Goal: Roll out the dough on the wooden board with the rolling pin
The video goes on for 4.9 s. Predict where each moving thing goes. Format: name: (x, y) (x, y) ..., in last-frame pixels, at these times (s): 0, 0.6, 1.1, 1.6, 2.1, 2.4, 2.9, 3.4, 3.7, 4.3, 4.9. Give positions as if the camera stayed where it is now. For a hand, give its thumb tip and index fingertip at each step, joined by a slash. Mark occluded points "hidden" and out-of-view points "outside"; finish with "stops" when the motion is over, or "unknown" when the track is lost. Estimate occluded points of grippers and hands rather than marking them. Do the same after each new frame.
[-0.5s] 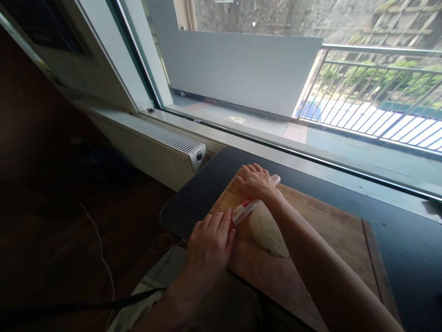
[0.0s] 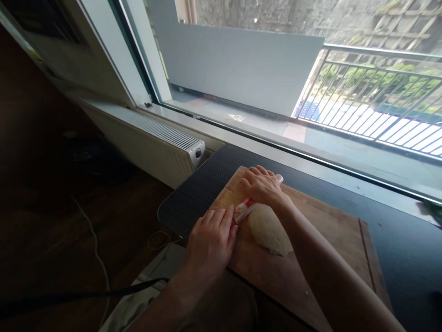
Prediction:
wooden rolling pin with red and white label: (241, 211) (246, 203) (247, 200) (253, 202) (261, 202) (267, 187) (268, 182) (275, 188) (287, 205) (289, 208) (278, 223)
left hand: (235, 225)/(236, 207) (241, 209)/(240, 201) (253, 203)/(250, 193) (260, 206)/(257, 194) (267, 200)/(266, 186) (273, 177)/(269, 174) (278, 171)/(274, 169) (281, 179)/(279, 178) (284, 199)/(285, 191) (294, 210)/(294, 199) (275, 214)/(275, 204)
right hand: (244, 179)/(247, 179) (266, 179)/(267, 179) (266, 186)/(269, 178) (285, 206)/(281, 192) (292, 219)/(287, 200) (292, 195)/(288, 190) (296, 188)/(292, 184) (302, 204)/(296, 193) (319, 252)/(312, 222) (325, 243)/(319, 221) (333, 263)/(324, 244)

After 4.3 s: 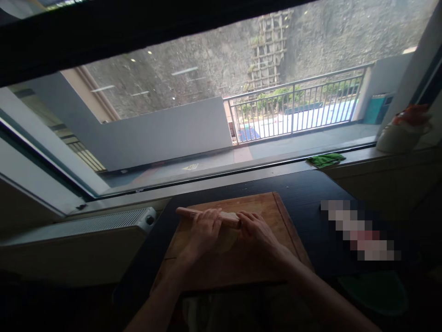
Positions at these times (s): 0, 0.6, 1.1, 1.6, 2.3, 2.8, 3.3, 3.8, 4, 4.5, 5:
wooden rolling pin with red and white label: (216, 219) (210, 234) (207, 238) (209, 236) (209, 250) (210, 240) (201, 242) stops
left hand: (220, 218)/(223, 210) (206, 229)/(211, 222) (202, 234)/(207, 229) (207, 225)/(206, 230) (203, 245)/(208, 236) (206, 229)/(208, 224) (195, 232)/(199, 230) (189, 231)/(189, 238) (190, 237)/(190, 243) (195, 232)/(195, 235) (203, 224)/(204, 228)
right hand: (244, 226)/(236, 214) (244, 234)/(238, 227) (230, 230)/(230, 227) (230, 233)/(232, 230) (230, 256)/(229, 238) (222, 244)/(226, 231) (210, 235)/(214, 226) (212, 243)/(216, 235) (213, 252)/(214, 240) (213, 235)/(218, 230) (215, 233)/(220, 227)

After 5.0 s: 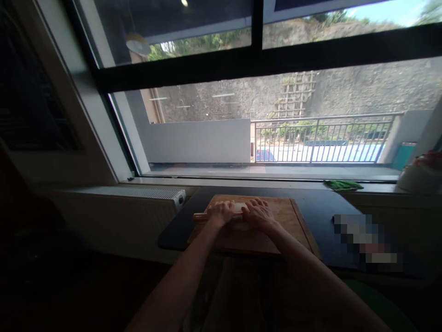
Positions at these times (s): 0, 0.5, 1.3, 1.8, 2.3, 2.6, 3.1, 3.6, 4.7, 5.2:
wooden rolling pin with red and white label: (230, 217) (230, 219) (231, 214) (231, 218) (231, 216) (231, 216) (231, 215) (231, 217) (227, 220) (226, 226)
left hand: (233, 202)/(230, 208) (232, 206)/(230, 212) (232, 201)/(230, 204) (232, 208)/(228, 213) (231, 207)/(227, 212) (232, 207)/(227, 212) (231, 207)/(227, 212) (231, 207)/(227, 212) (229, 210)/(224, 216) (230, 217)/(225, 222)
right hand: (244, 208)/(245, 208) (245, 215)/(245, 213) (244, 204)/(247, 205) (244, 213)/(246, 213) (244, 211)/(246, 213) (244, 212)/(246, 213) (244, 212)/(246, 213) (244, 212)/(246, 213) (242, 214)/(244, 215) (243, 218)/(244, 219)

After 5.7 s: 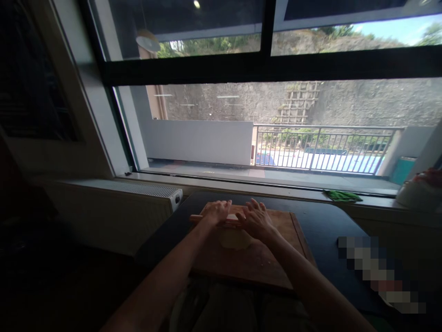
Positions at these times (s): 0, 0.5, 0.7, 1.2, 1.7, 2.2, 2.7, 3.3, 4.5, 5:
wooden rolling pin with red and white label: (228, 219) (228, 218) (226, 228) (224, 225) (223, 225) (222, 234) (225, 244) (231, 249) (227, 239) (226, 229)

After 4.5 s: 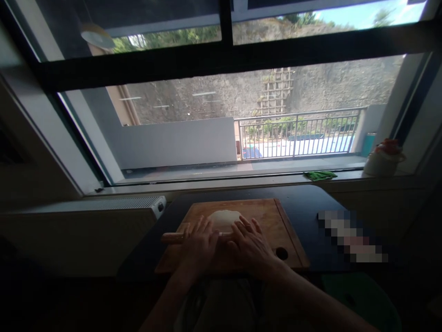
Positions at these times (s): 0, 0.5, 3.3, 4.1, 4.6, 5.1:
wooden rolling pin with red and white label: (212, 238) (211, 228) (205, 236) (205, 232) (209, 214) (210, 213)
left hand: (216, 231)/(214, 220) (205, 207)/(207, 206) (202, 211)/(204, 206) (203, 225)/(205, 220) (211, 201)/(210, 207) (212, 207)/(211, 206)
right hand: (232, 239)/(231, 224) (223, 229)/(225, 221) (200, 293)/(198, 284) (217, 226)/(221, 225) (224, 208)/(226, 206) (221, 205)/(224, 205)

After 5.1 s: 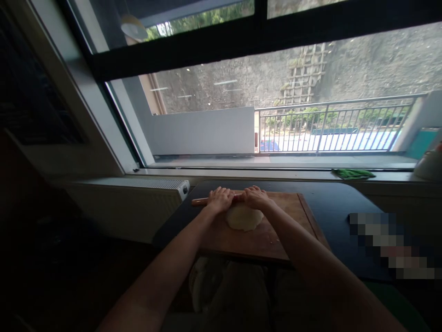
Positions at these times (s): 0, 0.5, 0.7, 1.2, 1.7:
left hand: (232, 194)/(230, 193) (229, 205)/(228, 195) (233, 189)/(231, 190) (228, 199)/(228, 193) (243, 197)/(246, 193)
right hand: (242, 193)/(243, 194) (245, 203)/(243, 196) (244, 192)/(244, 190) (248, 200)/(247, 194) (259, 203)/(256, 200)

